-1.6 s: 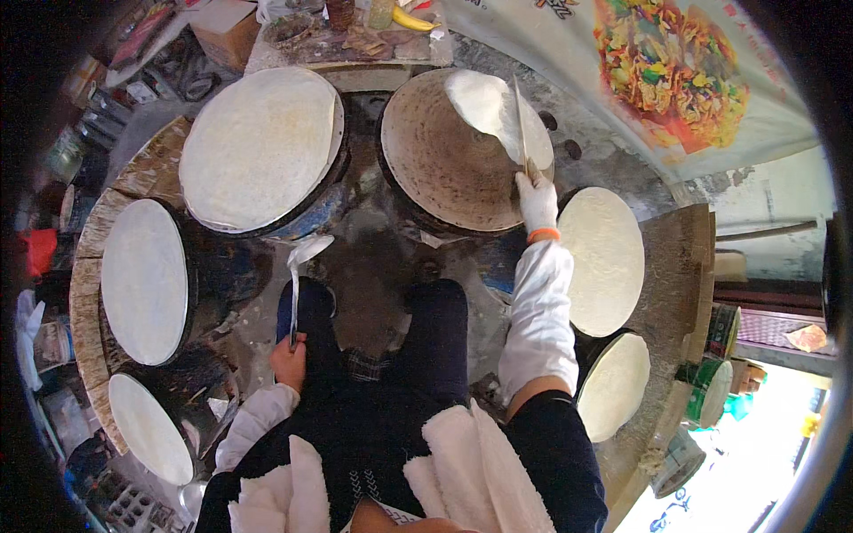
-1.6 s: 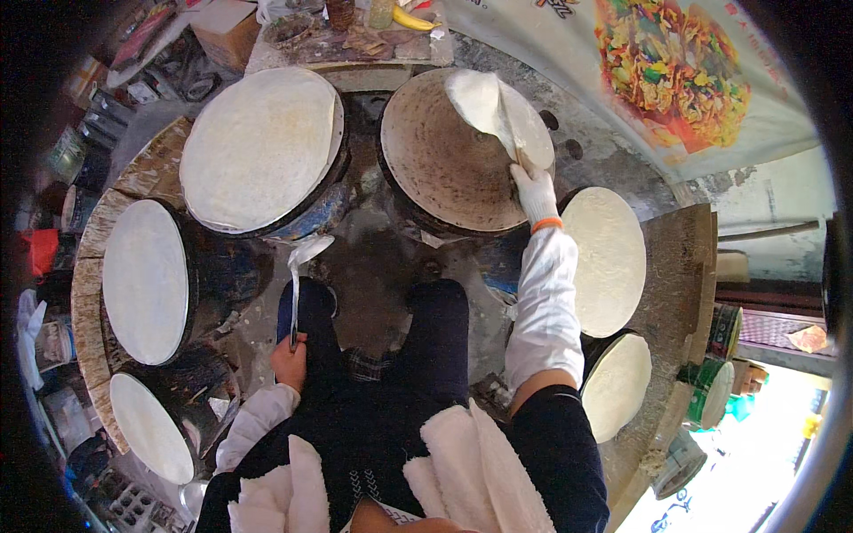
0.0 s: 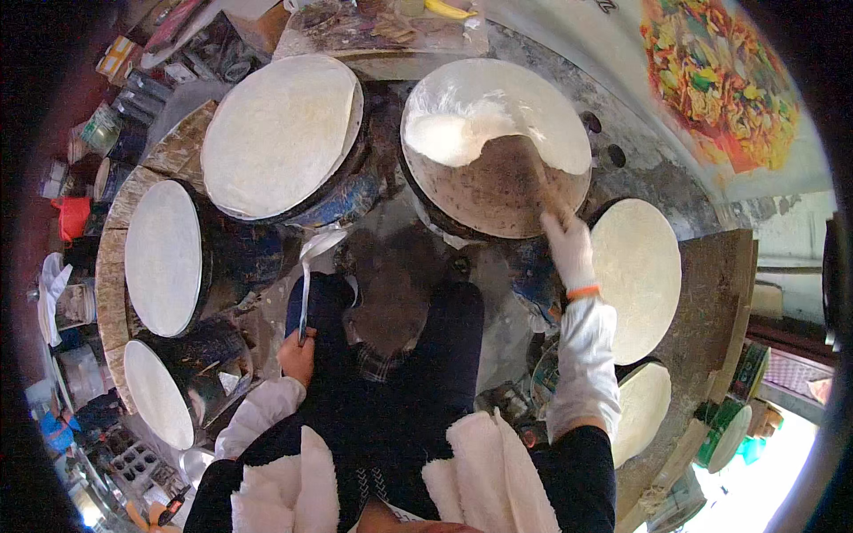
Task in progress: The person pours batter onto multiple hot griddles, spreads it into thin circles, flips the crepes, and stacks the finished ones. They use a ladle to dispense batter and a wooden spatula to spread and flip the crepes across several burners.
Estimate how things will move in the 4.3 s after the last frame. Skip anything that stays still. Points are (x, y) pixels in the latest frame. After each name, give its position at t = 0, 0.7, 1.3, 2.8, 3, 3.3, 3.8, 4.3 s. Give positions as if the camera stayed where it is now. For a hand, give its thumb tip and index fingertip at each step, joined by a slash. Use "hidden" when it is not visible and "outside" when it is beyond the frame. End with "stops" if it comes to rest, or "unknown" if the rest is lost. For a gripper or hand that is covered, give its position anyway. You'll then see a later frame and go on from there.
metal ladle: (307, 276) (302, 272) (296, 271) (325, 261) (324, 262) (326, 260) (323, 261) (364, 263)
long wooden spatula: (545, 189) (426, 185) (401, 166) (468, 246) (538, 247) (526, 251) (550, 232) (506, 190)
left hand: (307, 341)/(308, 336) (305, 336)/(307, 331) (300, 333)/(303, 330) (321, 324)/(323, 321) (319, 325)/(321, 323) (320, 325)/(322, 322) (318, 325)/(320, 322) (357, 350)/(365, 347)
right hand: (545, 219)/(548, 202) (410, 229)/(415, 217) (391, 177)/(395, 167) (494, 316)/(499, 291) (534, 301)/(541, 280) (527, 305)/(533, 283) (531, 273)/(553, 251) (511, 210)/(525, 193)

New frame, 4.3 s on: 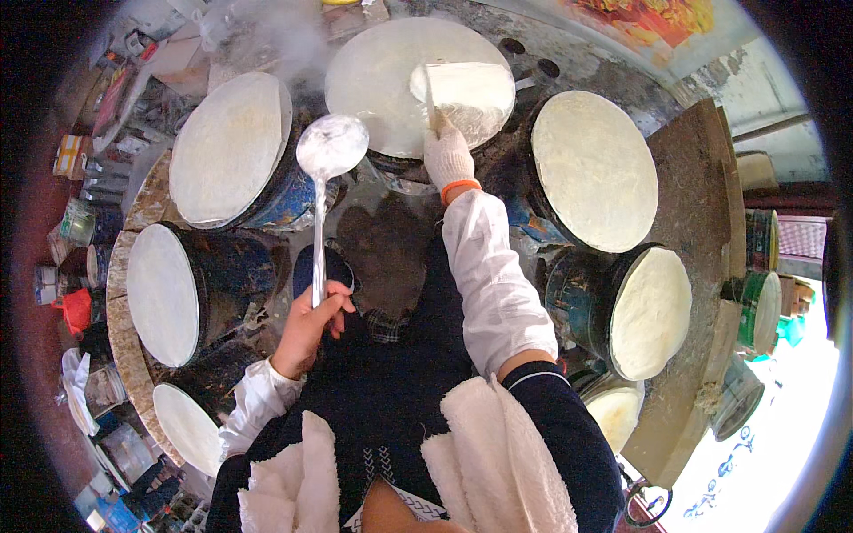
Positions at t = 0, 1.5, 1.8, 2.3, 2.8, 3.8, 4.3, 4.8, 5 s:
metal ladle: (320, 213) (357, 93) (377, 116) (346, 109) (291, 220) (194, 347) (191, 326) (218, 276) (275, 256)
long wooden spatula: (435, 117) (506, 147) (434, 155) (403, 144) (476, 124) (172, 220) (159, 130) outside (725, 176)
thin round crepe: (229, 148) (229, 148) (229, 148) (229, 148) (229, 148) (219, 152) (213, 132) (421, 14) (568, 143)
left hand: (337, 295)/(345, 292) (358, 113)/(361, 127) (378, 136)/(385, 146) (324, 131)/(357, 127) (272, 260)/(304, 248) (203, 378)/(215, 361) (198, 357)/(212, 341) (217, 313)/(236, 299) (256, 295)/(283, 279)
right hand: (445, 131)/(455, 115) (494, 184)/(502, 164) (434, 183)/(443, 161) (410, 161)/(418, 137) (459, 170)/(469, 148) (218, 219)/(219, 201) (195, 136)/(208, 122) outside (681, 181)/(680, 179)

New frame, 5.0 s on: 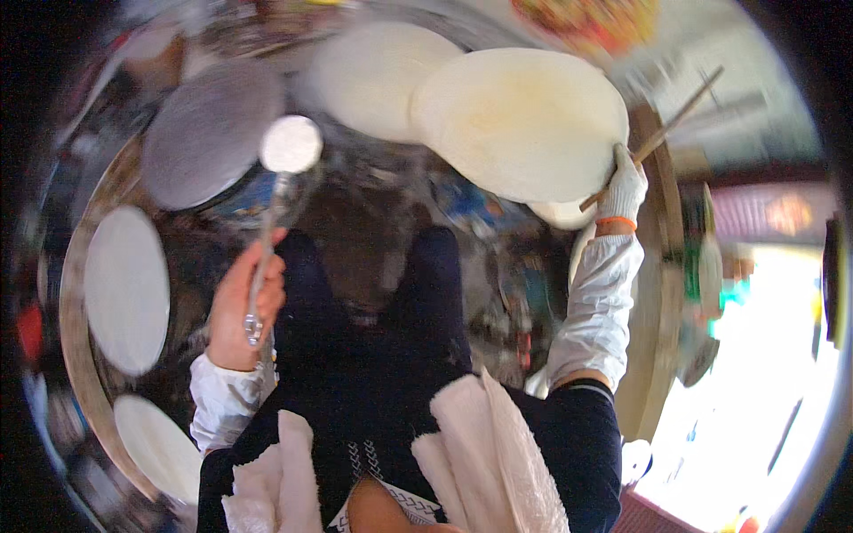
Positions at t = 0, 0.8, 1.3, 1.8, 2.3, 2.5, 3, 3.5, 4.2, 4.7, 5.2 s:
metal ladle: (276, 207) (424, 205) (419, 199) (315, 245) (183, 162) (215, 110) (141, 95) (144, 214) (223, 290) stops
long wooden spatula: (656, 139) (543, 459) (554, 449) (470, 199) (290, 142) (266, 125) (254, 131) (203, 115) (215, 115) (216, 105) (234, 83)
thin round crepe: (520, 124) (567, 400) (575, 394) (575, 394) hidden hidden hidden hidden hidden hidden hidden
left hand: (255, 246)/(280, 232) (375, 221)/(397, 220) (370, 217)/(395, 216) (292, 269)/(327, 258) (196, 170)/(208, 166) (223, 131)/(229, 127) (155, 138)/(136, 122) (177, 239)/(184, 259) (256, 340)/(255, 333) stops
right hand: (620, 145)/(618, 145) (536, 433)/(528, 432) (544, 435)/(538, 436) (464, 262)/(482, 226) (318, 189)/(310, 155) (279, 158)/(276, 136) (254, 160)/(258, 141) (206, 133)/(209, 120) (225, 139)/(227, 123) (224, 126)/(227, 109) (250, 99)/(251, 88)

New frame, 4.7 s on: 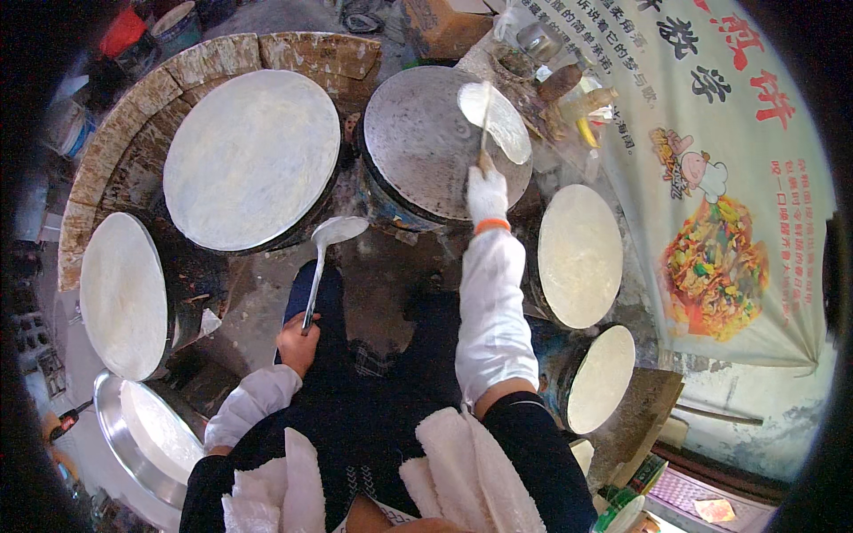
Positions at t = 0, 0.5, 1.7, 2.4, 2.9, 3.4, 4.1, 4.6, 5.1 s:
metal ladle: (320, 263) (318, 261) (319, 266) (311, 268) (295, 267) (292, 267) (310, 261) (334, 259) (332, 257)
long wooden spatula: (484, 144) (505, 143) (464, 111) (425, 181) (405, 224) (377, 179) (442, 241) (490, 238) (511, 205)
right hand: (473, 169)/(483, 155) (503, 171)/(507, 160) (476, 144)/(477, 129) (469, 230)/(462, 217) (386, 266)/(389, 250) (366, 214)/(364, 208) (435, 283)/(435, 270) (487, 294)/(492, 274) (510, 255)/(517, 239)

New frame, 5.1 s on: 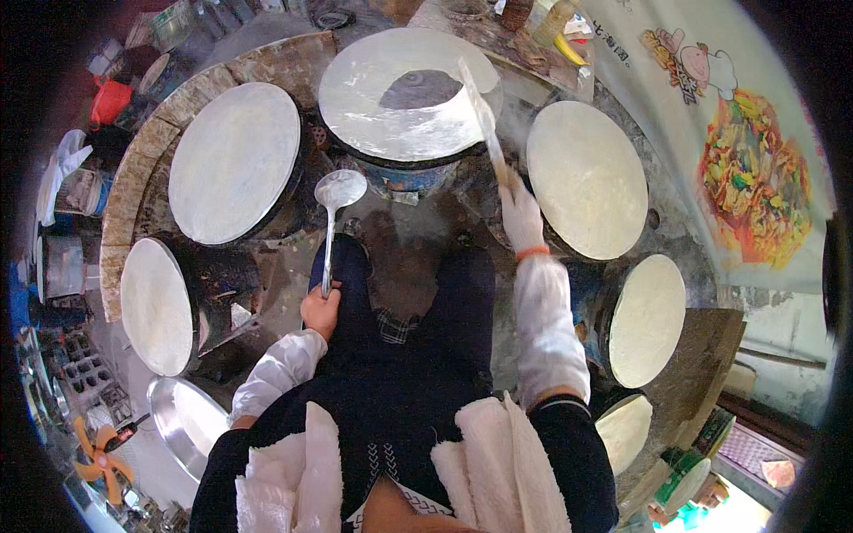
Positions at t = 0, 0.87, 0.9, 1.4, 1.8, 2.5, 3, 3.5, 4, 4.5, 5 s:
metal ladle: (329, 231) (324, 233) (325, 233) (321, 230) (303, 211) (298, 206) (301, 178) (336, 98) (311, 141) (284, 129) (274, 165)
long wooden spatula: (489, 136) (458, 133) (490, 139) (453, 129) (426, 120) (453, 129) (425, 126) (465, 173) (367, 127) (394, 149) (498, 127)
left hand: (334, 291)/(335, 287) (328, 292)/(329, 288) (329, 292)/(330, 288) (325, 297)/(328, 293) (299, 272)/(319, 287) (290, 255)/(307, 244) (294, 218)/(312, 210) (337, 120)/(347, 126) (307, 162)/(328, 160) (268, 165)/(298, 154) (257, 216)/(281, 205)
right hand: (500, 188)/(507, 170) (450, 154)/(464, 138) (463, 162)/(477, 143) (451, 157)/(464, 130) (429, 154)/(442, 140) (443, 148)/(451, 133) (439, 154)/(446, 152) (464, 191)/(468, 169) (380, 178)/(389, 155) (415, 194)/(422, 165) (492, 173)/(509, 154)

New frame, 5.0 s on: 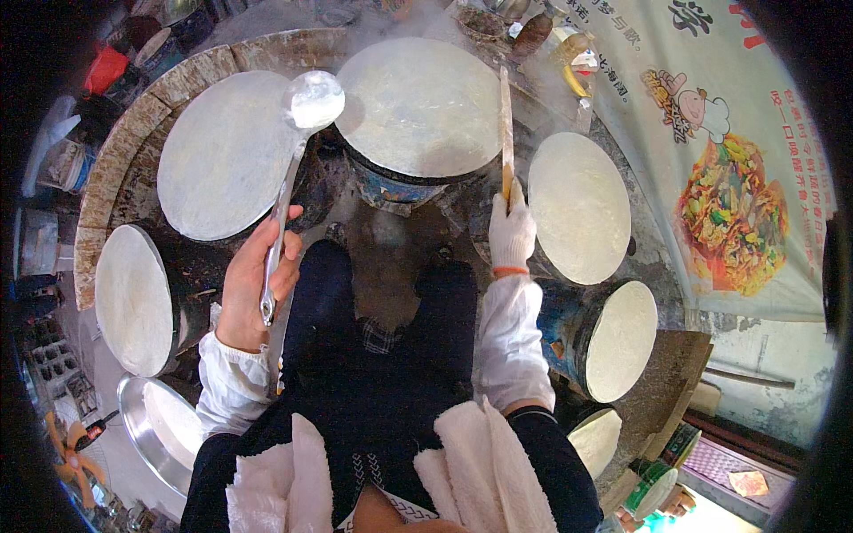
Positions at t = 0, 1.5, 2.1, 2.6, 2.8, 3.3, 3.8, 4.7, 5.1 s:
metal ladle: (293, 167) (236, 383) (198, 469) (175, 459) (177, 457) (178, 456) (171, 447) (277, 455) (306, 471)
long wooden spatula: (507, 153) (238, 363) (224, 481) (201, 470) (203, 468) (205, 467) (196, 464) (259, 471) (274, 481)
thin round crepe: (133, 300) (133, 300) (136, 303) (148, 286) (142, 292) (133, 307) (83, 230) outside outside
left hand: (270, 221)/(296, 210) (246, 405)/(271, 381) (219, 478)/(216, 465) (194, 472)/(192, 458) (195, 470)/(193, 456) (196, 468)/(195, 453) (192, 461)/(189, 446) (252, 473)/(270, 456) (270, 486)/(288, 468)
right hand: (496, 197)/(512, 180) (307, 392)/(303, 392) (180, 333)/(166, 312) (166, 257)/(178, 254) (159, 272)/(168, 275) (151, 314)/(138, 317) (79, 229)/(85, 211) outside outside

